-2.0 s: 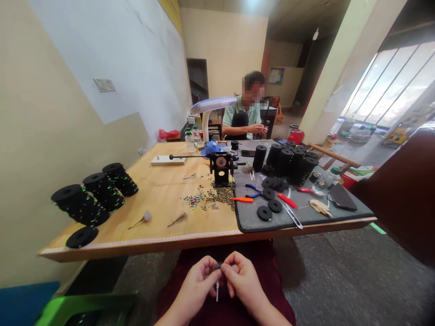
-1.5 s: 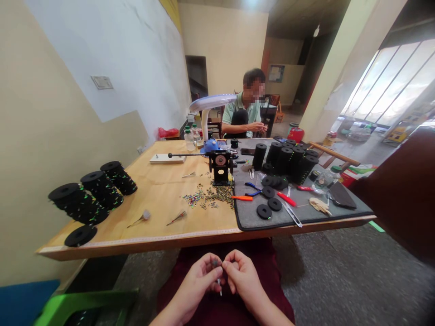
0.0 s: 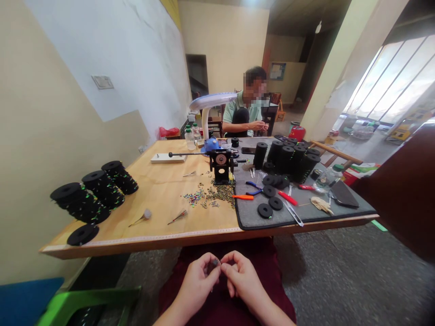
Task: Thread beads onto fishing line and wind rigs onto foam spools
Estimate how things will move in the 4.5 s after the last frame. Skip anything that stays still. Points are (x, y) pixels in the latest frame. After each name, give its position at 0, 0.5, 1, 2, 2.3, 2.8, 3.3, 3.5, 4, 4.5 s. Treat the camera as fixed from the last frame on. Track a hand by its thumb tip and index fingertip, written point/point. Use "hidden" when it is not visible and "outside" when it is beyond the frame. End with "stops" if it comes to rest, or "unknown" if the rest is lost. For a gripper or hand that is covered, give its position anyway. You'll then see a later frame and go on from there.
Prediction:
gray-headed bead threader with white beads: (214, 267) (214, 271) (207, 266) (203, 265) (205, 273) (207, 264) (211, 253) (211, 252) (212, 230) (208, 216)
left hand: (225, 265)/(219, 270) (224, 267)/(220, 271) (224, 263)/(222, 268) (215, 266)/(215, 265) (222, 261)/(220, 266) (223, 259)/(221, 267) (225, 255)/(223, 262) (222, 253)/(221, 260) (213, 233)/(216, 232) (183, 214)/(185, 204)
right hand: (220, 261)/(223, 267) (226, 257)/(230, 266) (222, 263)/(225, 269) (229, 259)/(234, 268) (229, 262)/(232, 271) (222, 266)/(222, 258) (221, 259)/(226, 266) (222, 259)/(224, 251) (228, 249)/(233, 256) (234, 247)/(234, 253)

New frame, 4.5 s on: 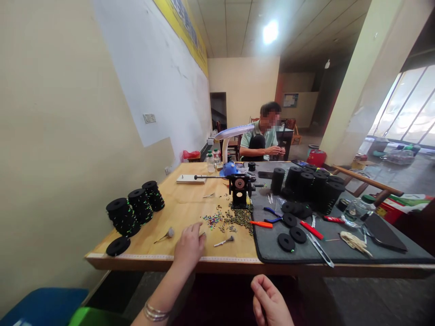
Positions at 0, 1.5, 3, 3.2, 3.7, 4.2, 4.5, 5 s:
left hand: (203, 236)/(205, 226) (244, 302)/(233, 308) (240, 299)/(235, 309) (244, 299)/(237, 303) (242, 291)/(239, 297) (239, 286)/(236, 291) (238, 286)/(235, 290) (238, 290)/(236, 292)
right hand: (253, 280)/(253, 289) (238, 288)/(243, 300) (238, 293)/(240, 303) (238, 291)/(242, 301) (243, 285)/(246, 299) (244, 287)/(248, 302) (242, 292)/(246, 307) (241, 291)/(245, 307)

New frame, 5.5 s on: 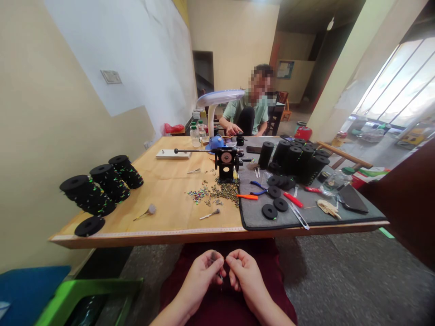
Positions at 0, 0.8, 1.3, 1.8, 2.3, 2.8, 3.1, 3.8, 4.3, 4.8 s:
gray-headed bead threader with dark beads: (215, 264) (218, 268) (220, 265) (223, 265) (225, 269) (217, 260) (215, 261) (218, 264) stops
left hand: (227, 257)/(223, 264) (230, 269)/(226, 268) (231, 265)/(221, 269) (232, 267)/(220, 272) (232, 266)/(225, 266) (228, 259)/(224, 263) (228, 258)/(224, 263) (229, 260)/(225, 266) (231, 264)/(226, 269) (231, 264)/(226, 269)
right hand: (227, 253)/(228, 262) (233, 250)/(236, 259) (230, 255)/(234, 262) (225, 261)/(229, 269) (226, 257)/(231, 265) (227, 257)/(232, 267) (226, 260)/(230, 270) (226, 258)/(231, 267) (228, 256)/(230, 264) (235, 250)/(237, 258)

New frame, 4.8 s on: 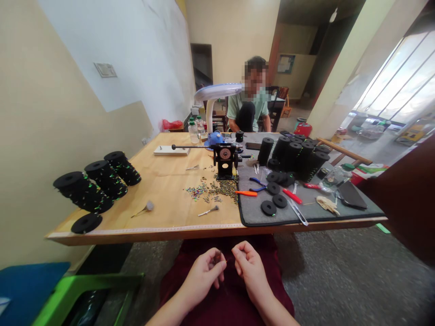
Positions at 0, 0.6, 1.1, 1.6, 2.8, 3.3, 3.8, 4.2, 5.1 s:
gray-headed bead threader with white beads: (209, 210) (209, 210) (209, 210) (209, 210) (209, 210) (209, 210) (219, 212) (225, 261) (223, 262)
gray-headed bead threader with dark beads: (216, 262) (214, 262) (208, 257) (197, 250) (206, 261) (193, 236) (182, 216) stops
left hand: (229, 260)/(225, 265) (225, 264)/(224, 267) (223, 251)/(222, 255) (214, 245)/(212, 248) (220, 254)/(220, 262) (186, 210)/(189, 202) (218, 215)/(219, 218) (229, 253)/(222, 256) (231, 255)/(226, 259)
right hand: (234, 246)/(236, 254) (231, 251)/(234, 258) (225, 266)/(228, 271) (233, 259)/(235, 264) (220, 259)/(226, 265) (235, 247)/(237, 255) (242, 245)/(241, 253) (233, 248)/(234, 256) (231, 248)/(232, 256)

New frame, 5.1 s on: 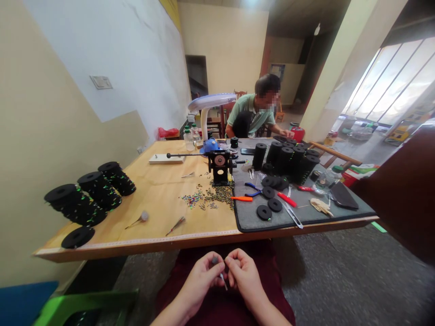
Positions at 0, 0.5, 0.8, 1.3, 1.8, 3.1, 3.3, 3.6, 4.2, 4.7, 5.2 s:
gray-headed bead threader with white beads: (219, 270) (217, 270) (218, 270) (217, 269) (218, 271) (216, 270) (217, 270) (216, 271) (210, 269) (202, 261) (208, 267)
left hand: (227, 262)/(222, 267) (225, 262)/(221, 266) (226, 262)/(221, 266) (226, 261)/(221, 264) (228, 262)/(223, 268) (226, 267)/(224, 269) (225, 270)/(225, 268) (226, 269)/(224, 269) (225, 263)/(223, 263) (214, 255)/(213, 254) (224, 256)/(222, 261)
right hand: (227, 255)/(229, 264) (224, 260)/(227, 273) (224, 260)/(227, 273) (224, 260)/(228, 273) (225, 258)/(228, 270) (228, 255)/(232, 265) (228, 254)/(232, 265) (228, 255)/(232, 266) (224, 261)/(228, 268) (231, 268)/(233, 273) (226, 265)/(230, 276)

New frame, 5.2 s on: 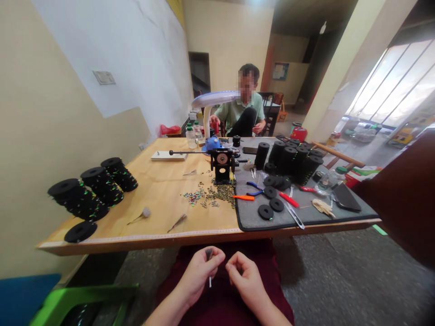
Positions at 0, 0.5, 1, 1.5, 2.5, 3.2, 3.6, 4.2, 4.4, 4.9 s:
gray-headed bead threader with white beads: (209, 264) (209, 265) (218, 274) (221, 279) (222, 274) (222, 271) stops
left hand: (225, 254)/(222, 259) (228, 256)/(223, 262) (222, 269)/(226, 271) (229, 271)/(232, 286) (231, 270)/(231, 278) (230, 264)/(228, 271) (232, 260)/(226, 267) (231, 259)/(225, 268) (229, 259)/(224, 267) (230, 268)/(225, 274)
right hand: (226, 263)/(231, 274) (222, 262)/(224, 266) (229, 253)/(232, 261) (228, 259)/(231, 267) (230, 265)/(228, 270) (230, 261)/(232, 269) (232, 257)/(234, 265) (228, 259)/(231, 266) (228, 262)/(231, 269) (231, 256)/(232, 262)

